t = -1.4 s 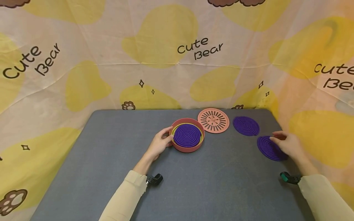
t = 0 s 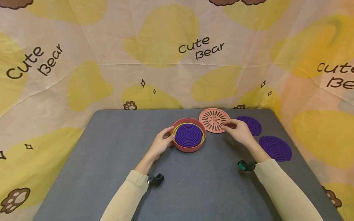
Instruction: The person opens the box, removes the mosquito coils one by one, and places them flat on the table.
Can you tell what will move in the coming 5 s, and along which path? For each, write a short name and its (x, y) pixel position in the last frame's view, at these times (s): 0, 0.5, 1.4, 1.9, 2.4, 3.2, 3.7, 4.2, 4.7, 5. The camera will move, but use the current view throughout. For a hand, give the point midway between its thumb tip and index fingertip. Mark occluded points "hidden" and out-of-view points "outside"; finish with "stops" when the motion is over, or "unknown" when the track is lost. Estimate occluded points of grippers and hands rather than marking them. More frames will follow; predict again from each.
purple spiral mosquito coil: (189, 136) (189, 136) (189, 136) (188, 136) (189, 136) (189, 136) (189, 135) (190, 134) (192, 132) (196, 131)
right hand: (221, 125) (205, 122) (185, 125) (180, 127) (178, 131) (178, 131) (182, 128) (185, 124) (188, 121) (193, 119)

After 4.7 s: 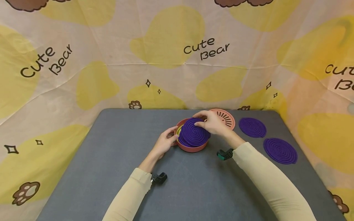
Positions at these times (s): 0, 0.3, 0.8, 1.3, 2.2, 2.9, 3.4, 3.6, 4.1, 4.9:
purple spiral mosquito coil: (196, 132) (199, 131) (214, 133) (232, 136) (246, 145) stops
right hand: (192, 121) (196, 119) (213, 121) (232, 124) (248, 135) (247, 137) (240, 130) (234, 129) (219, 130) (204, 132)

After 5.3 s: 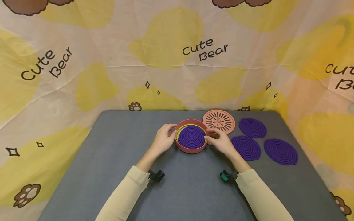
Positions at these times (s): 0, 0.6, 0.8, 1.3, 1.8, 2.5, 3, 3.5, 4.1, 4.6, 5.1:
purple spiral mosquito coil: (192, 138) (192, 138) (192, 138) (192, 138) (192, 137) (192, 137) (192, 137) (192, 136) (189, 132) (179, 123) (159, 117)
left hand: (175, 128) (187, 124) (190, 124) (193, 125) (197, 130) (197, 130) (196, 130) (195, 129) (189, 121) (178, 112) (157, 105)

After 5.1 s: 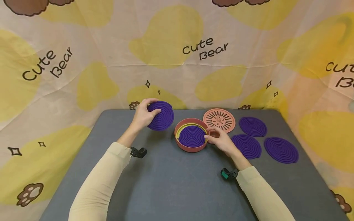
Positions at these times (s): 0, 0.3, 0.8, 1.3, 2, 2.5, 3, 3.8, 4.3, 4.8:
purple spiral mosquito coil: (160, 116) (148, 113) (139, 118) (140, 125) stops
left hand: (157, 105) (144, 103) (134, 108) (134, 117) (137, 119) (146, 116) (164, 116) (189, 122) (193, 124) (194, 126)

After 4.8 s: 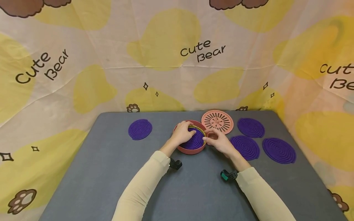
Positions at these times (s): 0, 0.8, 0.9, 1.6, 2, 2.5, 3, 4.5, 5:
purple spiral mosquito coil: (191, 139) (191, 138) (191, 138) (191, 137) (191, 136) (188, 132) (176, 132) (123, 138) (118, 144)
left hand: (193, 128) (193, 131) (193, 131) (192, 128) (190, 127) (185, 121) (173, 120) (113, 129) (109, 136)

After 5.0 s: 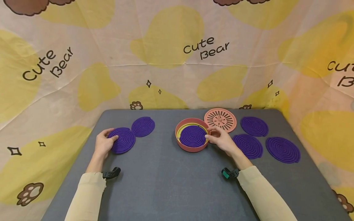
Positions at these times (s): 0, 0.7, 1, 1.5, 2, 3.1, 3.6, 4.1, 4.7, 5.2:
left hand: (113, 132) (111, 134) (113, 133) (128, 126) (142, 125) (177, 120) (189, 122) (194, 125) (198, 131) (198, 131)

